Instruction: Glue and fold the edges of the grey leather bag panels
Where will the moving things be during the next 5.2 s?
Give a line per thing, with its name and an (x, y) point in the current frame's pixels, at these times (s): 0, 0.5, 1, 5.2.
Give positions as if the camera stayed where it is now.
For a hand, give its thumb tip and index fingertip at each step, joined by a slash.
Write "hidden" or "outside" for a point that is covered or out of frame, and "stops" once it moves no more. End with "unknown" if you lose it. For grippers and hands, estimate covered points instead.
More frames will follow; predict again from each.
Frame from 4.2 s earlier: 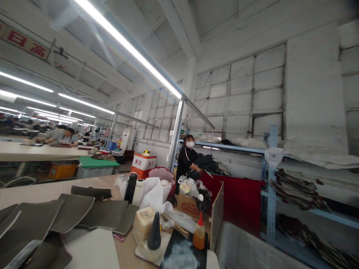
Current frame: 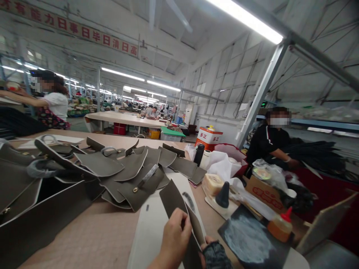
grey leather bag panel: (184, 220) (197, 245) (198, 249) (187, 228)
left hand: (187, 218)/(188, 226) (176, 208)/(182, 204) (177, 220)/(183, 226) (177, 233)/(181, 225)

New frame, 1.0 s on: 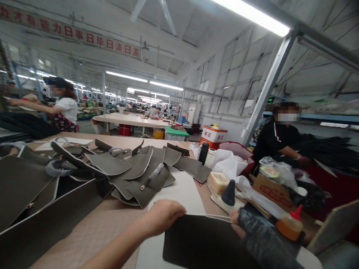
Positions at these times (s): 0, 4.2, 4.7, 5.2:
grey leather bag panel: (205, 241) (193, 222) (207, 230) (179, 236)
left hand: (183, 214)/(190, 219) (183, 226)/(188, 219) (193, 238)/(196, 223) (173, 204)/(173, 203)
right hand: (235, 209)/(236, 207) (213, 224)/(214, 221) (226, 235)/(220, 231) (211, 237)/(206, 228)

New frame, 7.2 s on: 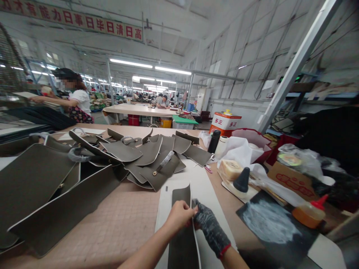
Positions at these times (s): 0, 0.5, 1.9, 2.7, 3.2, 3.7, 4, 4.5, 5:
grey leather bag panel: (183, 230) (183, 229) (183, 230) (185, 208) (181, 211) (196, 212) (204, 216) (207, 226) (195, 228)
left hand: (195, 213)/(191, 214) (193, 212)/(193, 215) (191, 211)/(193, 212) (179, 188)/(179, 191) (186, 187)/(185, 192) (181, 184)/(186, 177) (182, 188)/(186, 187) (184, 200)/(189, 202) (180, 201)/(177, 210)
right hand: (191, 210)/(194, 213) (192, 207)/(195, 214) (193, 210)/(195, 210) (208, 206)/(212, 209) (192, 205)/(196, 206) (215, 195)/(214, 191) (226, 202)/(228, 205) (226, 202)/(226, 205) unknown

